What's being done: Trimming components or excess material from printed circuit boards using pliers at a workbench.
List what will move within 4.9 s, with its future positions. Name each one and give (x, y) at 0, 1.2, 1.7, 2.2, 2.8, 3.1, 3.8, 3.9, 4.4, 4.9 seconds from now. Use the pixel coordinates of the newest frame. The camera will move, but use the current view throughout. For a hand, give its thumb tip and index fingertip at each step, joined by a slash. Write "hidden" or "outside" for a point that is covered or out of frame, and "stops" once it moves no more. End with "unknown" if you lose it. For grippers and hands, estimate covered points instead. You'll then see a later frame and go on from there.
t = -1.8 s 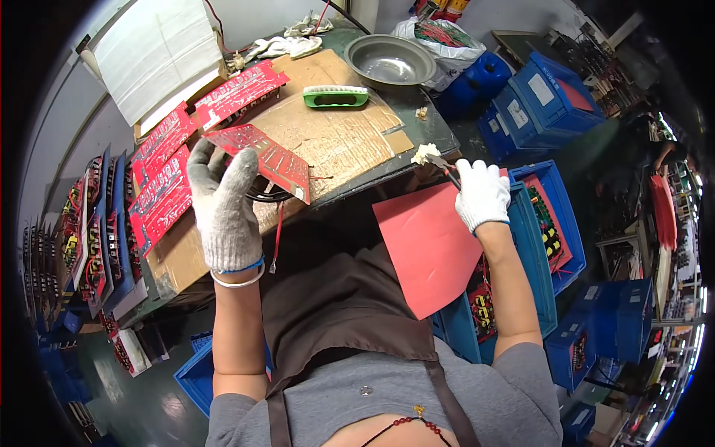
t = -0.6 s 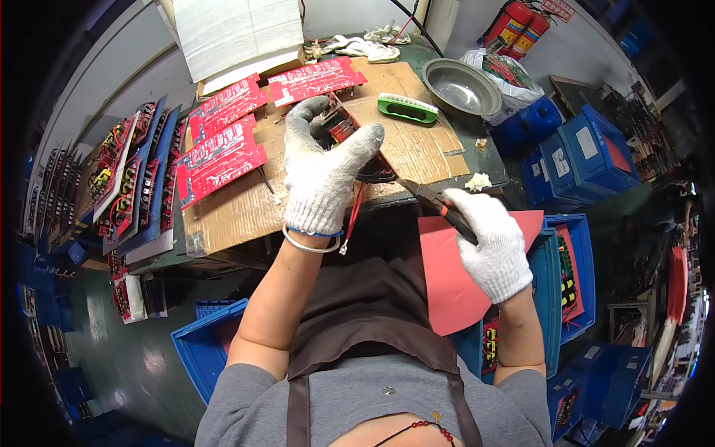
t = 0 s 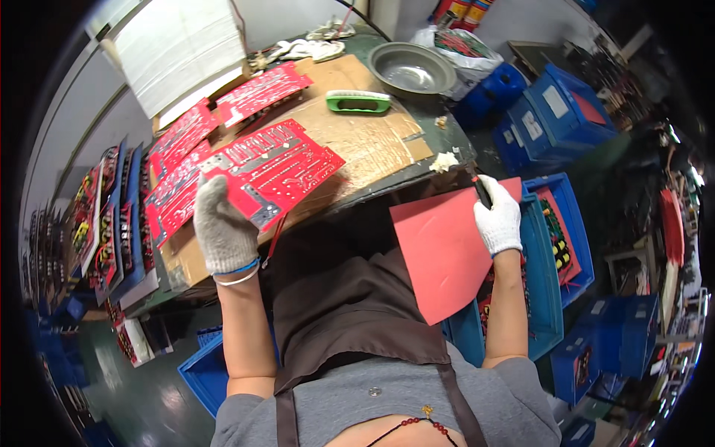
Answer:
red printed circuit board: (274, 170) (317, 162) (329, 166) (326, 170) stops
cutting pliers with red-black handles: (479, 188) (458, 184) (363, 160) (356, 162) (357, 162) (353, 169) (359, 167) stops
left hand: (217, 180)/(220, 159) (317, 215)/(304, 201) (278, 165)/(280, 159) (279, 169)/(282, 162) stops
right hand: (476, 203)/(471, 178) (457, 206)/(457, 174) (378, 184)/(367, 146) (378, 182)/(361, 145) (382, 182)/(362, 149) (378, 186)/(354, 154) (384, 189)/(364, 151) stops

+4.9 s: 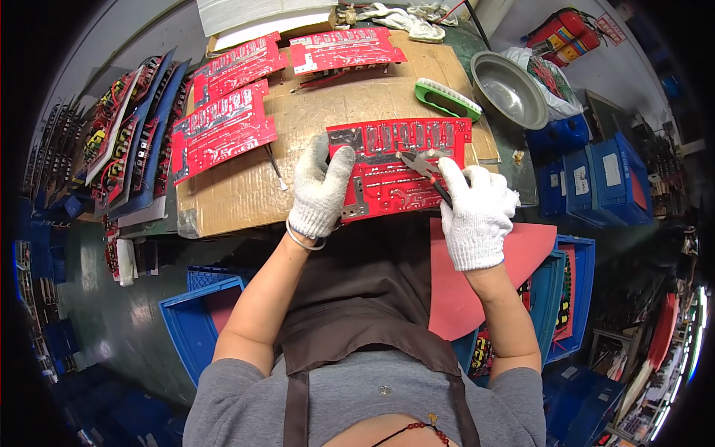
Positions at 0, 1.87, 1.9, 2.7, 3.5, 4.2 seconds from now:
cutting pliers with red-black handles: (430, 172) (475, 188) (472, 183) (461, 158) (505, 176) (533, 223)
left hand: (345, 151)/(344, 141) (342, 149)/(341, 140) (342, 150)/(340, 140) (341, 149)/(340, 138) (342, 143)/(344, 137) (329, 143)/(325, 132)
right hand: (446, 203)/(441, 163) (484, 215)/(486, 176) (483, 211)/(483, 172) (485, 170)/(470, 146) (510, 190)/(514, 166) (532, 243)/(540, 218)

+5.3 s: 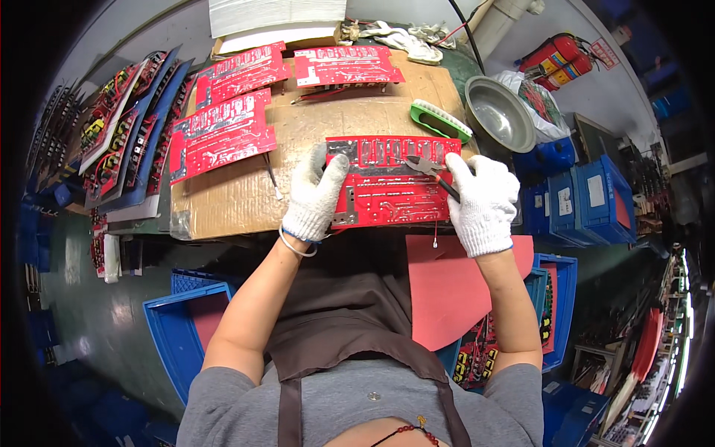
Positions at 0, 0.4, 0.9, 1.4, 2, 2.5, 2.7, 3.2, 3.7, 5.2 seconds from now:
red printed circuit board: (392, 181) (393, 180) (391, 179) (392, 178) (392, 180) (389, 180) (385, 181) (391, 178) (390, 173) (341, 144)
cutting pliers with red-black handles: (436, 174) (433, 169) (462, 170) (428, 201) (394, 198) (391, 184) (387, 185) (437, 235) (438, 239) (465, 171)
left hand: (340, 158)/(342, 154) (341, 158)/(345, 149) (337, 156)/(343, 150) (330, 152)/(339, 149) (334, 152)/(340, 149) (335, 152)/(344, 150) (333, 152)/(343, 150) (330, 146)/(339, 149) (325, 143)/(334, 146) (279, 129)/(286, 124)
right hand: (454, 197)/(450, 159) (458, 186)/(449, 152) (459, 191)/(473, 169) (433, 232)/(443, 197) (399, 227)/(411, 185) (398, 216)/(408, 173) (397, 214)/(408, 176) (423, 259)/(446, 227) (427, 262)/(448, 233) (468, 184)/(480, 162)

